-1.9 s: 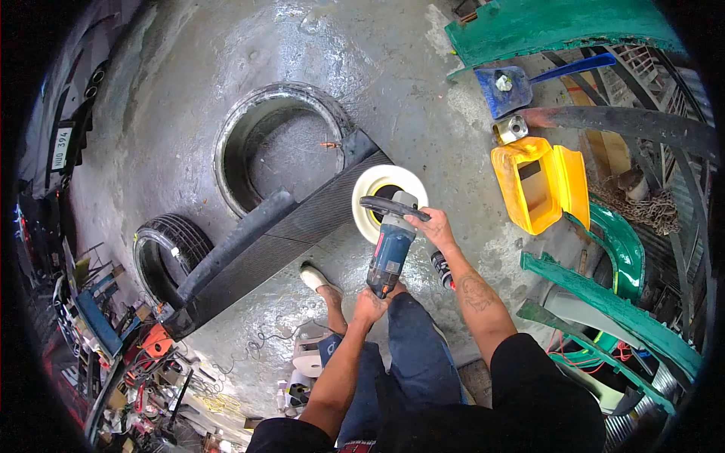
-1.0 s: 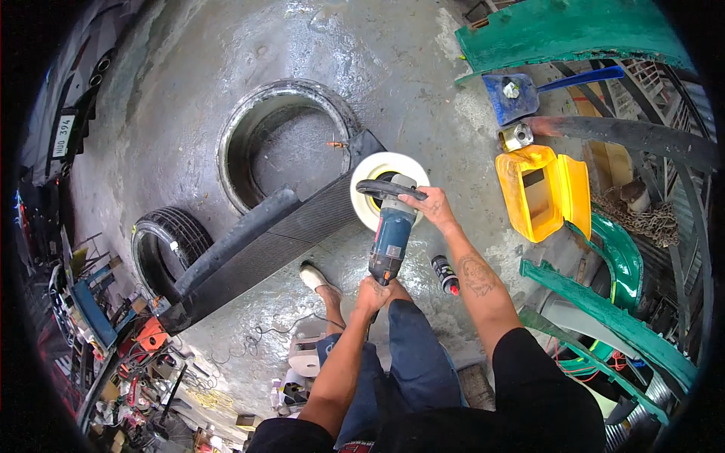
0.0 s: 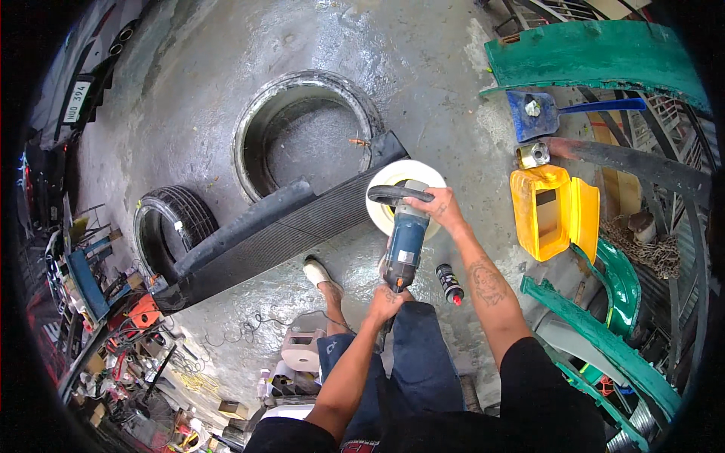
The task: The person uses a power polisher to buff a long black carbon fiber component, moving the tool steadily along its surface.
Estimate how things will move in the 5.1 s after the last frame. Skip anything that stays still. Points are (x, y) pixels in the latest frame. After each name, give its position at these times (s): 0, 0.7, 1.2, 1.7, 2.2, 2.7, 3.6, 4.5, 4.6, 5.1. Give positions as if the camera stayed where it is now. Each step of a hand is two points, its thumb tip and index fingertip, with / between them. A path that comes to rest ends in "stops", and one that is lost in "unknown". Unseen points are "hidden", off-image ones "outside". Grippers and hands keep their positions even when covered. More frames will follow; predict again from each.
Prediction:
blue power polisher with white pad: (408, 230) (397, 236) (394, 239) (383, 243) (347, 255) (370, 244) (292, 266) (323, 238) (326, 235) (342, 222)
left hand: (404, 295)/(395, 297) (400, 303)/(393, 300) (398, 304)/(388, 308) (389, 307)/(381, 314) (366, 314)/(363, 328) (384, 309)/(377, 316) (276, 317)/(265, 305) (290, 282)/(277, 273) (292, 279)/(279, 270) (305, 268)/(293, 258)
right hand: (409, 201)/(423, 201) (398, 208)/(413, 209) (394, 213)/(409, 213) (380, 216)/(393, 214) (332, 233)/(347, 222) (363, 218)/(376, 212) (304, 275)/(311, 266) (339, 255)/(351, 256) (343, 252)/(354, 253) (360, 237)/(370, 235)

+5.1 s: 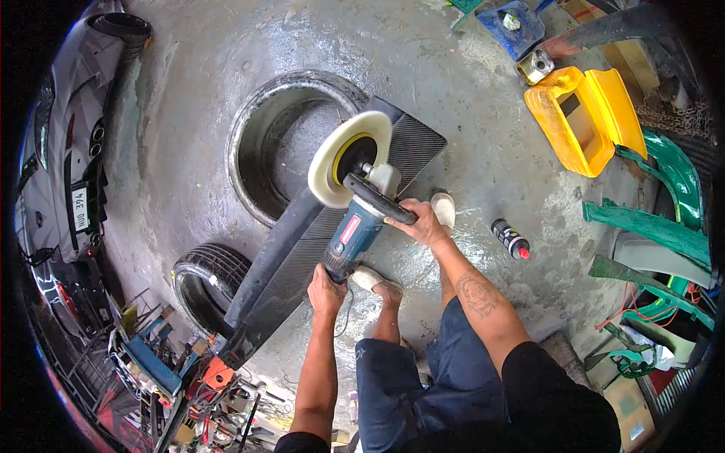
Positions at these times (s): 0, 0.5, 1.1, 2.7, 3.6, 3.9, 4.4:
blue power polisher with white pad: (362, 212) (367, 203) (325, 281) (364, 224) (390, 196) (380, 211) (332, 267)
left hand: (344, 276)/(327, 270) (348, 269)/(330, 264) (328, 338)/(311, 334) (346, 297)/(342, 297) (369, 267)/(362, 259) (360, 280)/(354, 274) (322, 331)/(319, 330)
right hand: (387, 220)/(397, 214) (391, 212)/(400, 206) (339, 289)/(354, 277) (358, 197)/(371, 194) (393, 161)/(404, 159) (379, 179)/(392, 176) (320, 245)/(333, 241)

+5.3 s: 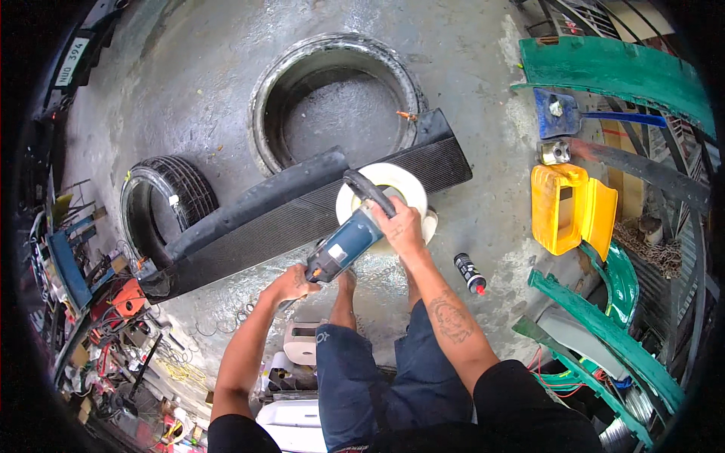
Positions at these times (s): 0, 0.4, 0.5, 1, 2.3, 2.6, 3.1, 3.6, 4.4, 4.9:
blue power polisher with white pad: (362, 229) (403, 213) (409, 209) (422, 201) (335, 272) (424, 232) (437, 228) (451, 215) (350, 266) (394, 244)
left hand: (317, 289)/(307, 287) (357, 272)/(344, 272) (361, 268)/(348, 266) (373, 257)/(358, 251) (336, 335)/(326, 332) (409, 300)/(393, 296) (435, 295)/(422, 299) (441, 280)/(428, 277) (380, 319)/(372, 327) (386, 317)/(375, 321)
right hand: (373, 204)/(384, 205) (420, 187)/(428, 192) (428, 183)/(435, 188) (443, 174)/(450, 179) (337, 261)/(348, 245) (437, 221)/(447, 210) (447, 206)/(456, 199) (463, 199)/(469, 190) (345, 251)/(353, 234) (399, 222)/(406, 214)

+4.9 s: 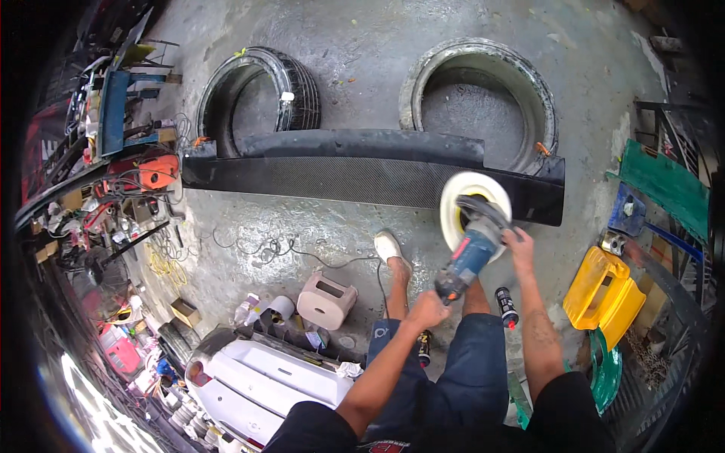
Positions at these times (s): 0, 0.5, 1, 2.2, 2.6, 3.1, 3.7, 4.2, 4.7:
blue power polisher with white pad: (476, 248) (310, 225) (415, 233) (508, 249) (521, 247) (488, 251) (313, 226) (308, 224) (446, 243)
left hand: (438, 310)/(424, 311) (332, 285)/(323, 291) (398, 296)/(385, 297) (474, 304)/(468, 294) (490, 300)/(476, 295) (460, 308)/(449, 303) (324, 291)/(318, 297) (335, 283)/(328, 288) (424, 306)/(410, 309)
right hand: (488, 232)/(491, 229) (307, 206)/(323, 191) (433, 219)/(442, 219) (534, 239)/(535, 247) (545, 240)/(546, 247) (507, 239)/(512, 245) (300, 208)/(321, 194) (311, 200)/(332, 184) (467, 231)/(473, 232)

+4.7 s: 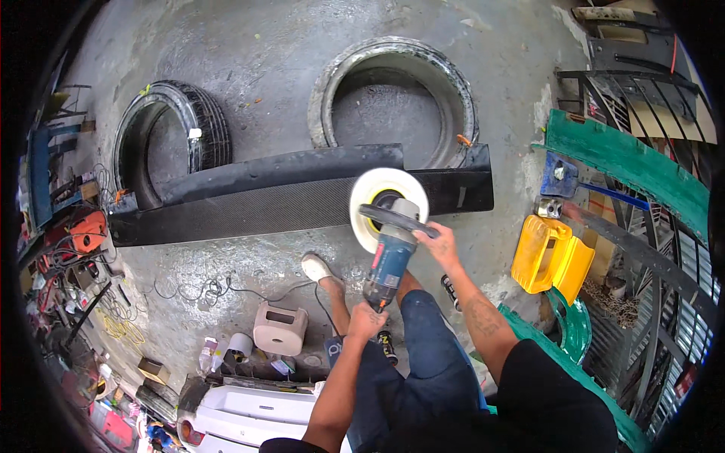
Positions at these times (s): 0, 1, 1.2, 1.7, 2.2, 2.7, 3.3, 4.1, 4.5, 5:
blue power polisher with white pad: (392, 248) (309, 258) (370, 253) (395, 259) (400, 263) (464, 257) (451, 260) (459, 261) (487, 250) (503, 236)
left hand: (384, 313)/(371, 318) (342, 312)/(333, 317) (383, 313)/(372, 315) (408, 313)/(396, 316) (418, 314)/(407, 321) (466, 316)/(450, 321) (460, 311)/(445, 317) (471, 311)/(463, 317) (493, 305)/(481, 311) (507, 291)/(493, 296)
right hand: (412, 234)/(418, 232) (306, 240)/(312, 225) (379, 238)/(387, 232) (418, 237)/(422, 226) (411, 248)/(408, 232) (482, 242)/(483, 238) (476, 240)/(467, 234) (474, 245)/(467, 237) (502, 237)/(493, 228) (521, 218)/(516, 213)

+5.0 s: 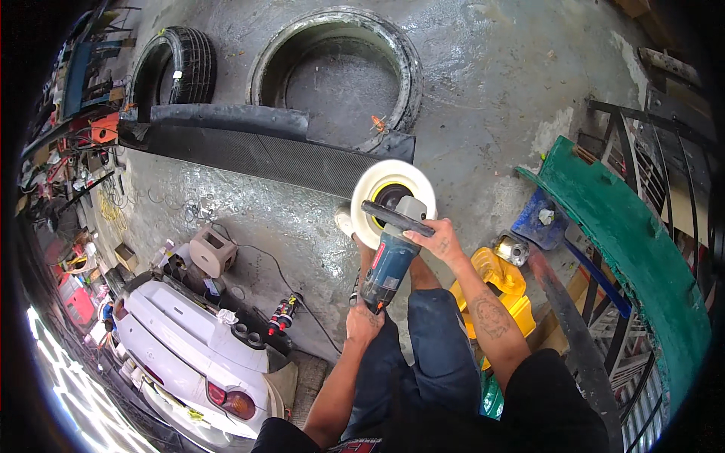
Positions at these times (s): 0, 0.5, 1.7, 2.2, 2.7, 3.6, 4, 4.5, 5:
blue power polisher with white pad: (394, 248) (369, 257) (338, 249) (331, 224) (309, 215) (318, 233) (225, 197) (306, 241) (355, 261)
left hand: (382, 311)/(365, 307) (366, 319)/(354, 318) (352, 310)/(344, 312) (349, 288)/(341, 292) (329, 278)/(323, 283) (322, 295)/(313, 294) (245, 253)/(241, 256) (313, 297)/(306, 296) (341, 313)/(329, 305)
right hand: (409, 235)/(416, 228) (370, 242)/(383, 234) (321, 235)/(339, 224) (312, 202)/(335, 192) (287, 197)/(307, 185) (308, 220)/(324, 213) (202, 189)/(222, 176) (291, 241)/(311, 224) (352, 259)/(361, 250)

